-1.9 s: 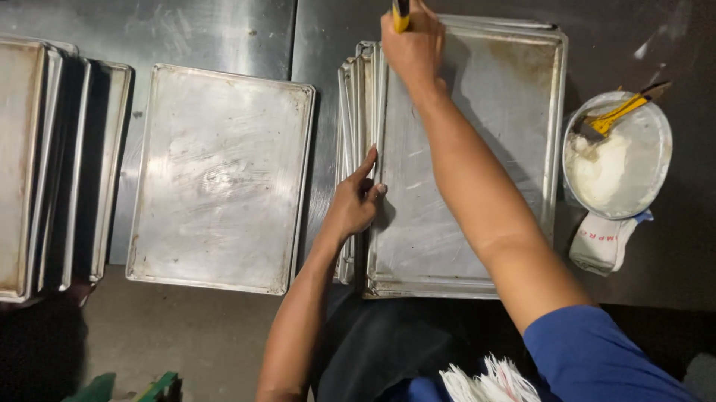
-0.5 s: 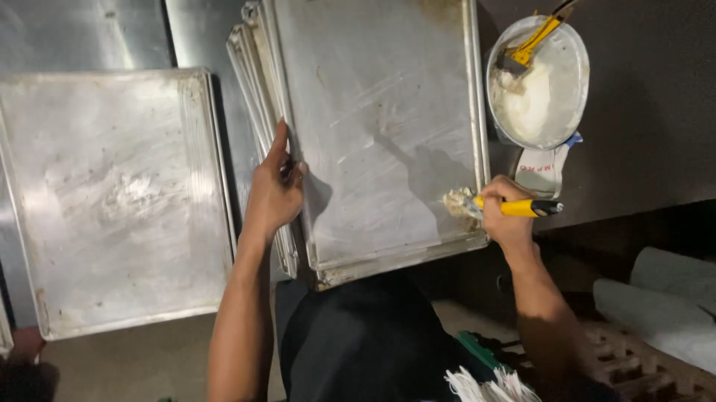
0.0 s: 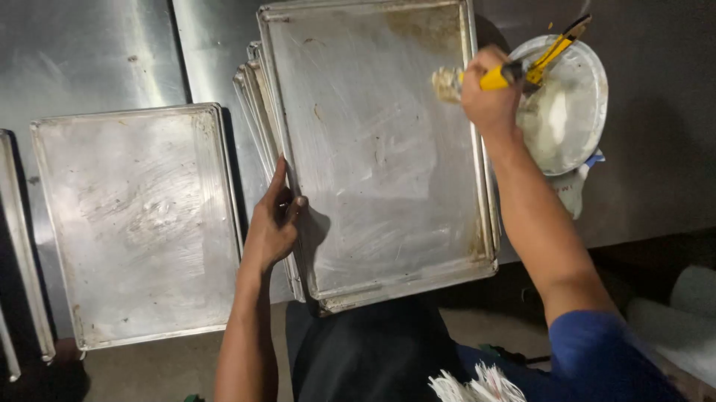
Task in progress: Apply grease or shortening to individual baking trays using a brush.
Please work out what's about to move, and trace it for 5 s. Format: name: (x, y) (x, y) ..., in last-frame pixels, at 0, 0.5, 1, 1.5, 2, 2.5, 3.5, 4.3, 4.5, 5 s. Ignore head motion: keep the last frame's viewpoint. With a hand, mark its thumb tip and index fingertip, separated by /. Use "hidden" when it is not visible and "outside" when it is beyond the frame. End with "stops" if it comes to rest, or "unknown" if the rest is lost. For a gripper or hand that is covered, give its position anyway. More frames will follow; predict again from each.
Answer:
yellow-handled brush: (479, 80) (502, 5) (561, 231) (580, 236) (656, 180) (551, 120) (440, 279) (506, 197) (434, 217) (456, 192)
metal baking tray with a brown corner stain: (378, 151) (388, 143) (158, 247) stops
left hand: (301, 201)/(279, 157) (301, 194)/(286, 175) (74, 310)/(63, 294) (51, 274)/(40, 264) (325, 205)/(303, 166) (312, 206)/(292, 163) (338, 204)/(314, 149) stops
right hand: (477, 67)/(473, 72) outside/(526, 1) (578, 220)/(575, 218) (602, 225)/(595, 221) (652, 166)/(650, 161) (548, 118)/(562, 131) (443, 277)/(440, 277) (512, 187)/(507, 185) (435, 209)/(434, 208) (455, 182)/(450, 179)

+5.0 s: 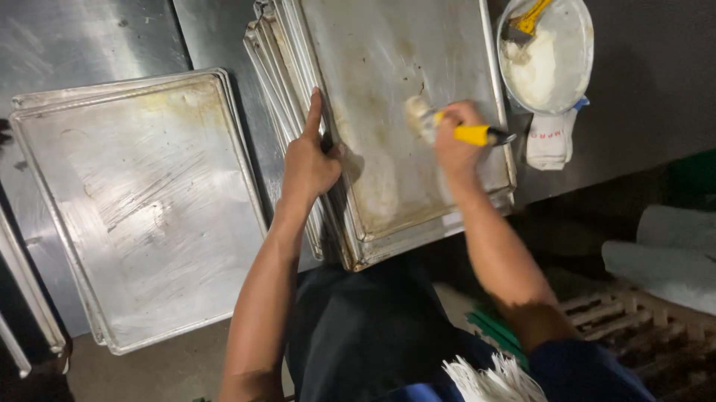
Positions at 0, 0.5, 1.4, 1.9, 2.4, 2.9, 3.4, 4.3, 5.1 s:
yellow-handled brush: (454, 127) (415, 108) (472, 35) (363, 102) outside (368, 39) outside (613, 141) (611, 86)
metal baking tray with yellowish stains: (401, 95) (401, 95) (401, 95) (401, 95) (401, 95) (401, 95) (401, 95) (253, 164) (182, 212)
left hand: (339, 152)/(311, 90) (344, 150)/(319, 91) (340, 155)/(312, 93) (335, 151)/(310, 101) (335, 150)/(310, 102) (330, 152)/(308, 104) (325, 149)/(302, 101) (166, 228)/(157, 219) (201, 239)/(190, 222)
right hand: (454, 117)/(449, 115) (413, 101)/(413, 100) (473, 24)/(475, 29) (354, 89)/(348, 91) outside (363, 26)/(360, 29) outside (635, 124)/(612, 125) (630, 72)/(618, 77)

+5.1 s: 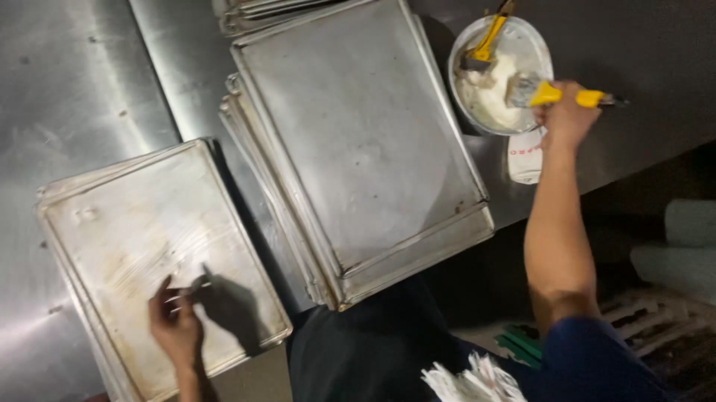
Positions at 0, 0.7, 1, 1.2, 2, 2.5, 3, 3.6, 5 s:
yellow-handled brush: (557, 95) (540, 155) (516, 196) (510, 204) (480, 136) (343, 205) (445, 70) (324, 168) outside
left hand: (181, 293)/(169, 279) (329, 199)/(302, 170) (332, 203)/(305, 170) (332, 204)/(303, 169) (329, 208)/(298, 168) (324, 212)/(295, 169) (321, 211)/(288, 170) (318, 205)/(295, 173) (314, 202)/(282, 164)
right hand: (571, 80)/(562, 86) (547, 141)/(540, 142) (520, 184)/(516, 185) (500, 189)/(498, 195) (477, 124)/(476, 129) (336, 188)/(341, 192) (439, 64)/(441, 70) (321, 150)/(325, 153) outside

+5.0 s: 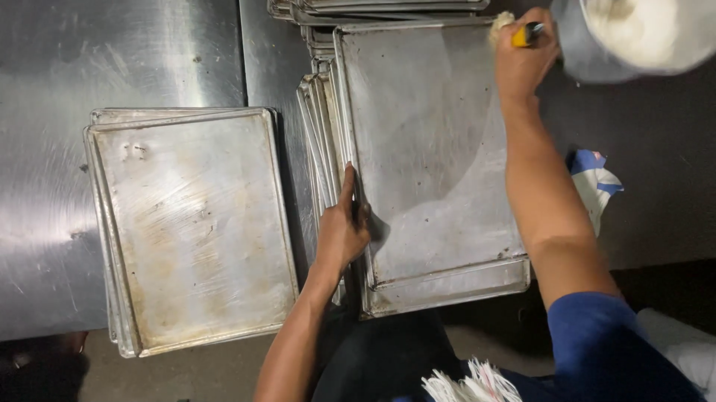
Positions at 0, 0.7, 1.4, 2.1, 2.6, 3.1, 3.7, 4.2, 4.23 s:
yellow-handled brush: (519, 35) (444, 75) (341, 51) (561, 211) (571, 200) (573, 180) (481, 147) (205, 27) (200, 29)
gray metal baking tray: (431, 151) (431, 151) (431, 151) (445, 166) (234, 243) (209, 250) (198, 244) stops
white tub of shortening: (638, 22) (638, 22) (638, 22) (638, 22) (638, 22) (638, 22) (174, 36) (212, 68) (212, 68)
left hand: (364, 209)/(345, 165) (364, 209)/(344, 167) (363, 213)/(347, 168) (371, 214)/(362, 209) (163, 309)/(149, 291) (134, 298)/(121, 287) (166, 97)/(138, 73) (213, 167)/(200, 152) (228, 186)/(215, 169)
right hand: (514, 23)/(519, 31) (433, 64)/(436, 68) (342, 41)/(351, 38) (558, 195)/(557, 195) (571, 182)/(568, 178) (577, 168)/(576, 162) (489, 129)/(475, 132) (196, 26)/(207, 23) (190, 28)/(201, 24)

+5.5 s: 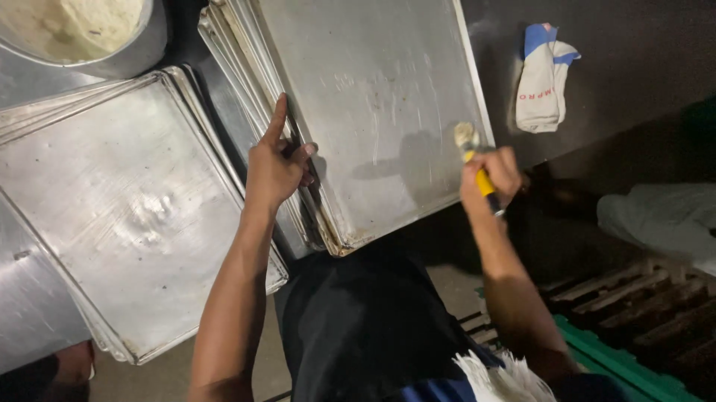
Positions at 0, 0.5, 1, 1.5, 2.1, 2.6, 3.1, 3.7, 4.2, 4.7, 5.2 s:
yellow-handled brush: (479, 170) (413, 226) (420, 155) (472, 88) (333, 136) (462, 20) (309, 83) outside (307, 25) outside outside
left hand: (315, 149)/(279, 97) (312, 153)/(284, 96) (311, 158)/(283, 98) (309, 161)/(281, 102) (307, 156)/(280, 103) (302, 158)/(269, 103) (302, 144)/(280, 109) (297, 151)/(273, 106) (301, 149)/(274, 108) (297, 147)/(272, 101) (305, 151)/(281, 106)
right hand: (481, 161)/(479, 165) (405, 209)/(406, 213) (411, 142)/(412, 146) (464, 72)/(463, 80) (330, 116)/(333, 121) (457, 7)/(459, 16) (307, 65)/(310, 69) outside (293, 19)/(298, 27) outside outside

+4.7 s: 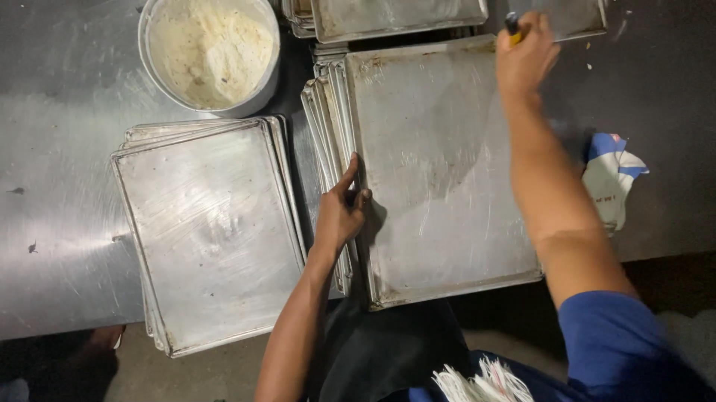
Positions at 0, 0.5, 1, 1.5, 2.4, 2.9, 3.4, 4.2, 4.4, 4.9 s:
yellow-handled brush: (514, 30) (388, 66) (571, 218) (555, 233) (349, 215) (187, 4) (333, 100) (586, 267) (579, 264) (435, 279)
dull metal baking tray with rusty edge: (450, 170) (450, 170) (449, 170) (411, 188) (215, 230) stops
left hand: (364, 192)/(353, 152) (369, 197)/(358, 157) (389, 262)/(379, 252) (336, 267)/(331, 270) (165, 360)/(166, 359) (222, 362)/(229, 347) (206, 327)/(193, 322) (413, 215)/(392, 171) (412, 216)/(393, 172) (406, 216)/(391, 173)
right hand: (509, 31)/(523, 24) (384, 61)/(387, 61) (564, 205)/(564, 203) (531, 234)/(531, 221) (329, 214)/(329, 218) (169, 0)/(184, 2) unknown

